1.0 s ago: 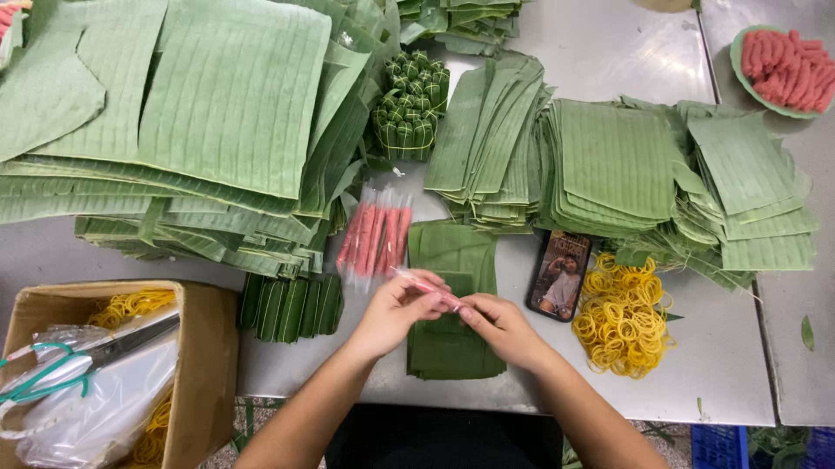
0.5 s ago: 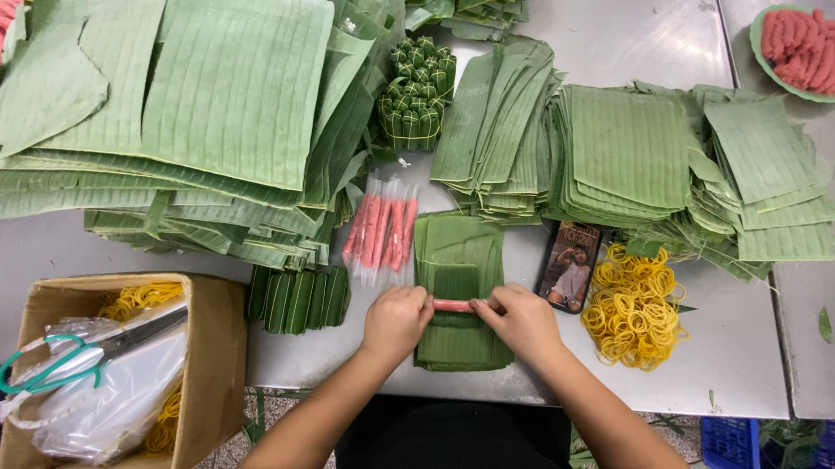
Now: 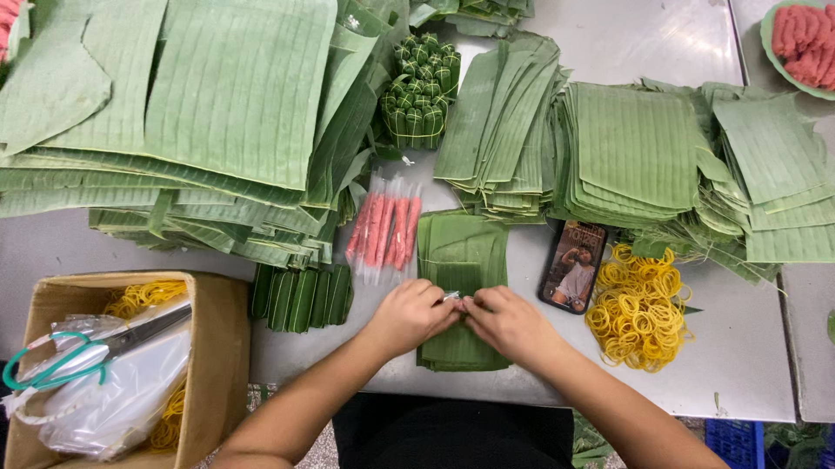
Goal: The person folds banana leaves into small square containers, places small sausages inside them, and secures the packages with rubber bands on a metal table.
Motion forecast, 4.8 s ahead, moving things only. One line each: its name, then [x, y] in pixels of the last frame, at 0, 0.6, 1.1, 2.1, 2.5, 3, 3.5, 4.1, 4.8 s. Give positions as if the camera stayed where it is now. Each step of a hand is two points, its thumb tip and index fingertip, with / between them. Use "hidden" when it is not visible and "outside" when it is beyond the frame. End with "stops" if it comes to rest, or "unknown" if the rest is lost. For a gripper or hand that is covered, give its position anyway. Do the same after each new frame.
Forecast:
green banana leaf wrapper: [463, 289] [463, 289] [463, 298] [465, 295] [465, 295] [462, 285] [463, 249] [460, 314] [448, 307]
black smartphone: [573, 266] [573, 266] [573, 266] [573, 266] [573, 266] [573, 266] [573, 266] [569, 264] [686, 283]
left hand: [454, 319]/[446, 308] [458, 293]/[456, 281] [440, 368]/[453, 341] [459, 298]/[457, 288] [455, 332]/[459, 305] [453, 307]/[454, 291] [456, 261]/[456, 240] [477, 315]/[477, 293] [462, 294]/[469, 277]
right hand: [471, 324]/[468, 304] [473, 299]/[472, 280] [474, 304]/[468, 285] [477, 306]/[479, 293] [467, 321]/[469, 300] [469, 300]/[470, 279] [472, 265]/[473, 243] [530, 267]/[589, 231] [651, 300]/[714, 260]

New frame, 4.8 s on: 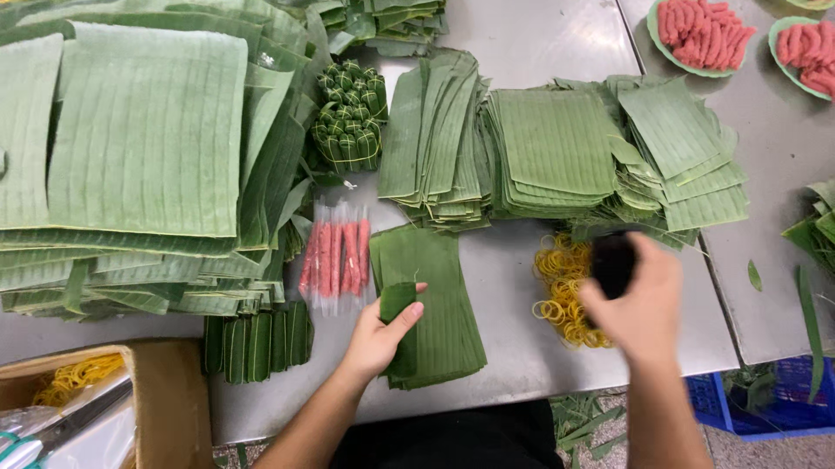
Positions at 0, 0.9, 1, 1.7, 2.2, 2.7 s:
green banana leaf wrapper: [399, 326] [420, 327] [428, 317] [431, 326] [424, 354] [431, 327]
black smartphone: [613, 264] [679, 279] stops
left hand: [416, 308]/[422, 289] [442, 317]/[440, 298] [451, 313]/[449, 301] [432, 371]/[426, 283] [420, 366]/[450, 315] [432, 357]/[422, 297]
right hand: [589, 284]/[634, 239] [600, 267]/[617, 253] [504, 311]/[505, 286] [443, 362]/[433, 306] [435, 369]/[424, 353] [445, 329]/[442, 292]

